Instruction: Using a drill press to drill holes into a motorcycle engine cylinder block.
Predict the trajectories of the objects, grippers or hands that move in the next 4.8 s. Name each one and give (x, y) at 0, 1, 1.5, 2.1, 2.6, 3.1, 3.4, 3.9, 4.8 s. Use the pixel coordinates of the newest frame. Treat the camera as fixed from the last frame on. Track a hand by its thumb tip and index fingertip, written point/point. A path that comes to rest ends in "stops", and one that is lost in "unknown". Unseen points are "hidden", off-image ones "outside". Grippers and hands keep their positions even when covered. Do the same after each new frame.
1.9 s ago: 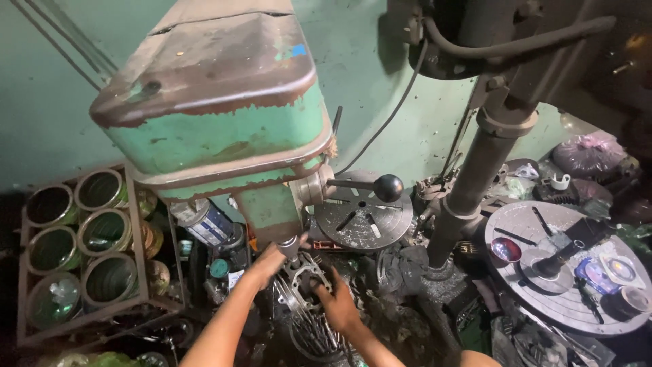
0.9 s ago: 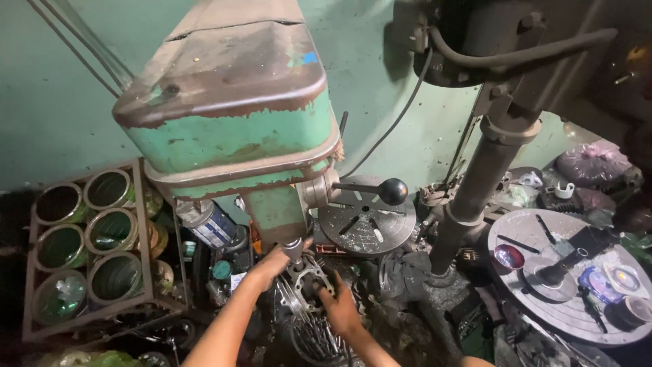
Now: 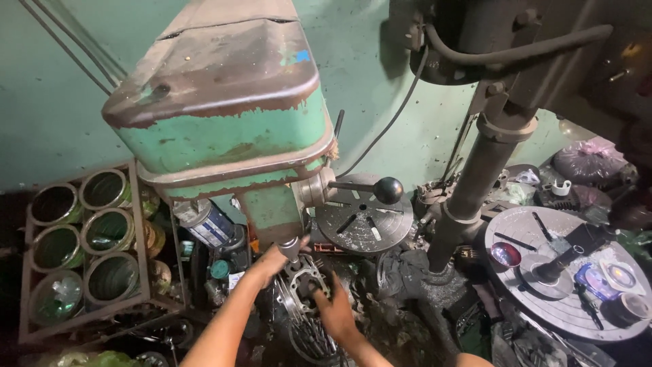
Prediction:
left hand: (306, 237)/(314, 252) (311, 241)/(301, 239) (306, 240)/(315, 251) (309, 240)/(309, 241) (307, 238)/(310, 243) (308, 238)/(316, 250) (306, 237)/(314, 242) (303, 235)/(316, 250) (304, 236)/(317, 250)
right hand: (311, 283)/(319, 264) (313, 285)/(334, 269) (310, 281)/(326, 265) (312, 283)/(322, 265) (311, 282)/(325, 267) (311, 283)/(333, 268) stops

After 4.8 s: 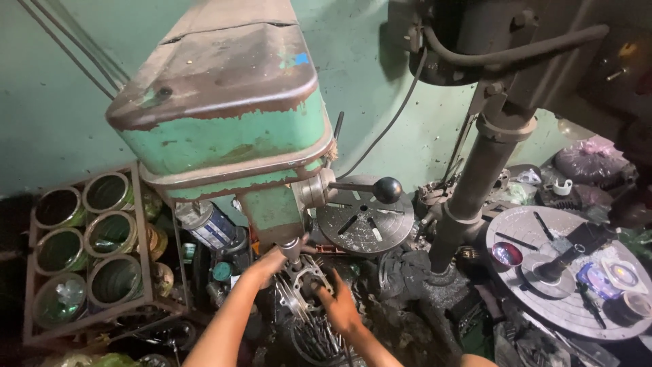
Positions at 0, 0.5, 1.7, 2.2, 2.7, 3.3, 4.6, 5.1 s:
left hand: (304, 235)/(317, 249) (305, 238)/(307, 235) (309, 239)/(302, 238) (307, 238)/(303, 237) stops

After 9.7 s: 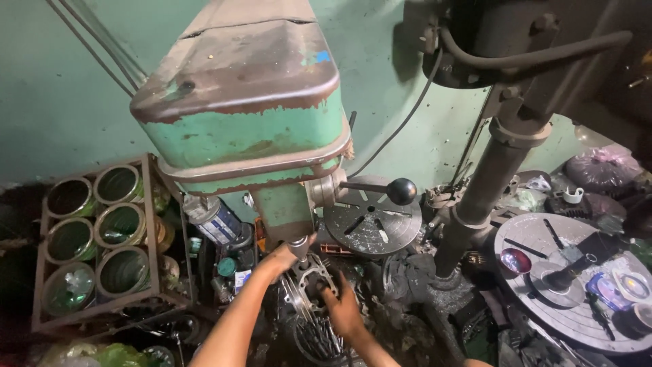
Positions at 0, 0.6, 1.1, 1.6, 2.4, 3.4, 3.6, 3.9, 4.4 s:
left hand: (314, 236)/(313, 231) (316, 235)/(312, 233) (310, 237)/(315, 248) (312, 239)/(305, 230) (313, 235)/(318, 246) (314, 236)/(311, 237) stops

